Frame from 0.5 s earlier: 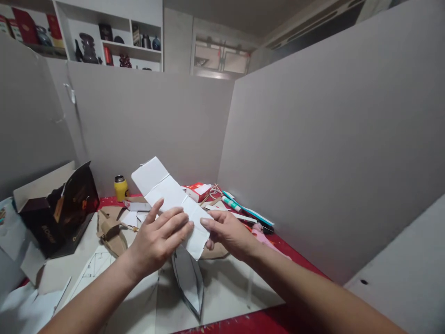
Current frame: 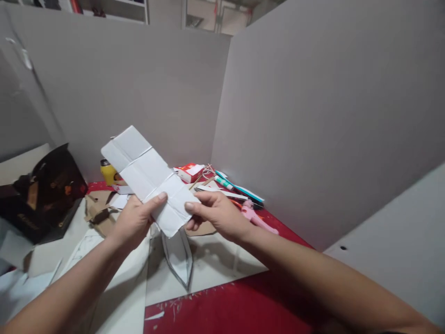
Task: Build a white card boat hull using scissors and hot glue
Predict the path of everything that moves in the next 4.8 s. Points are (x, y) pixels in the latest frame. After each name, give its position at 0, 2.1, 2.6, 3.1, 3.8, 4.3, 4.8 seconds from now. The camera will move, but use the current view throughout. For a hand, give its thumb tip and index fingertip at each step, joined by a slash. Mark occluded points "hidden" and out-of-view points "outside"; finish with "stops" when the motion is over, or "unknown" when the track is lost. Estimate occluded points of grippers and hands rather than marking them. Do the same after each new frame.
white card with teal printed back: (148, 180) (203, 225) (202, 222) (201, 219) (172, 248) (185, 258) (186, 227)
brown cardboard boat hull: (102, 219) (123, 231) (104, 235) (98, 237) stops
left hand: (169, 194)/(176, 187) (115, 225)/(112, 194) (101, 224)/(103, 197) (108, 208)/(111, 201) (173, 228)/(183, 232) (187, 250)/(191, 242) (158, 213)/(167, 224)
right hand: (186, 206)/(185, 213) (201, 214)/(207, 223) unknown

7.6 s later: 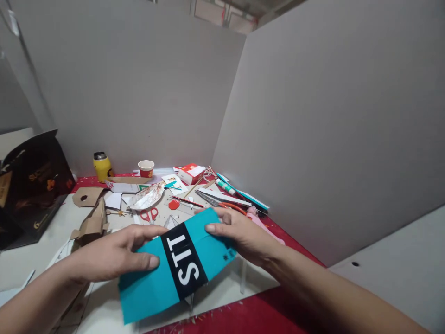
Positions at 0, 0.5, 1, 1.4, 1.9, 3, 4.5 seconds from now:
white card with teal printed back: (177, 263) (143, 208) (122, 251) (162, 245) (141, 215) (178, 239) (157, 216)
large green and orange scissors: (224, 204) (224, 204) (225, 207) (219, 206) (219, 203) (226, 215) (226, 275)
right hand: (208, 224)/(198, 210) (201, 220)/(199, 209) (236, 215)/(236, 212) (231, 218)/(230, 213) (230, 213)/(231, 209) (193, 239)/(209, 241) (227, 302)/(207, 292)

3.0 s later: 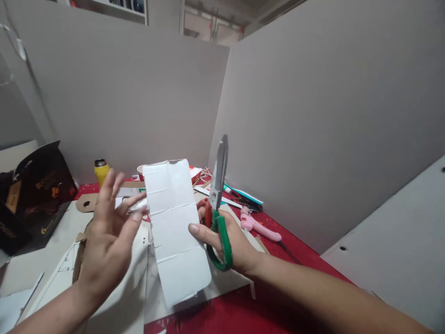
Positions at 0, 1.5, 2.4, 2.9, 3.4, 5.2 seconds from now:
white card with teal printed back: (175, 230) (155, 210) (168, 205) (172, 209) (177, 217) (194, 241)
large green and orange scissors: (216, 206) (216, 256) (222, 253) (222, 253) (223, 253) (223, 259)
right hand: (188, 228)/(203, 231) (218, 276)/(203, 275) (219, 267)/(211, 274) unknown

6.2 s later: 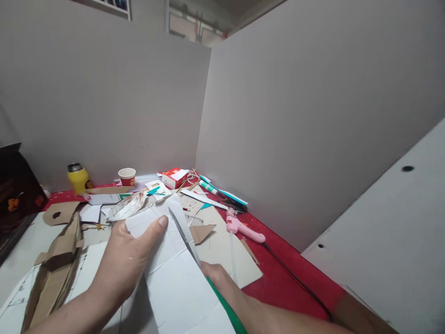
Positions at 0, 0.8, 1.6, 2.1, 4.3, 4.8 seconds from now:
white card with teal printed back: (177, 276) (193, 284) (156, 281) (172, 208) (76, 257) (81, 260)
large green and orange scissors: (203, 274) (211, 259) (227, 222) (240, 217) (205, 258) (206, 255)
teal and white card offcut strip: hidden hidden hidden (239, 192) (188, 231) (188, 231)
left hand: (170, 214)/(165, 214) (193, 218)/(188, 219) (196, 241)/(196, 238) (181, 219)/(186, 224) (161, 221)/(159, 205) (176, 223)/(181, 220)
right hand: (183, 305)/(177, 293) (191, 264)/(188, 278) (218, 219)/(210, 231) (217, 210)/(222, 213) (201, 277)/(203, 283) (201, 273)/(195, 275)

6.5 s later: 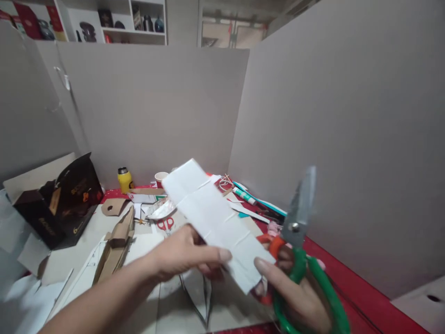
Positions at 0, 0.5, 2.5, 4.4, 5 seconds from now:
white card with teal printed back: (212, 221) (235, 199) (208, 232) (169, 187) (151, 179)
large green and orange scissors: (293, 255) (317, 239) (269, 269) (256, 260) (239, 266)
left hand: (228, 254)/(235, 258) (194, 247)/(194, 250) (189, 198)/(198, 202) (172, 192)/(165, 180) (170, 193)/(146, 171)
right hand: (254, 256)/(254, 264) (269, 239)/(277, 248) (237, 275)/(241, 310) (262, 291)/(229, 261) (235, 304)/(219, 251)

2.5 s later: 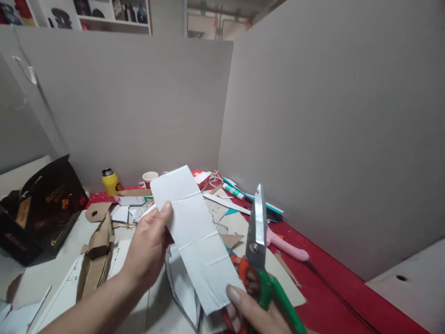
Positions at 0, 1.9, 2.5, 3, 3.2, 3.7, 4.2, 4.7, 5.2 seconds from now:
white card with teal printed back: (195, 237) (149, 193) (128, 185) (138, 192) (140, 194) (144, 196) (145, 198) (157, 207) (167, 219)
large green and orange scissors: (257, 269) (244, 262) (228, 269) (223, 277) (222, 278) (221, 276) (220, 275) (222, 276) (224, 277)
left hand: (173, 202)/(184, 205) (151, 198)/(145, 184) (149, 200)/(123, 175) (156, 204)/(138, 183) (159, 204)/(143, 183) (161, 206)/(145, 186) (163, 206)/(149, 188) (171, 214)/(154, 193) (182, 224)/(170, 209)
right hand: (226, 280)/(231, 315) (250, 298)/(218, 263) (224, 312)/(207, 253) (222, 316)/(206, 276) (221, 313)/(209, 283) (220, 315)/(216, 294) (216, 311)/(219, 298) (219, 310)/(224, 302) (216, 299)/(212, 299)

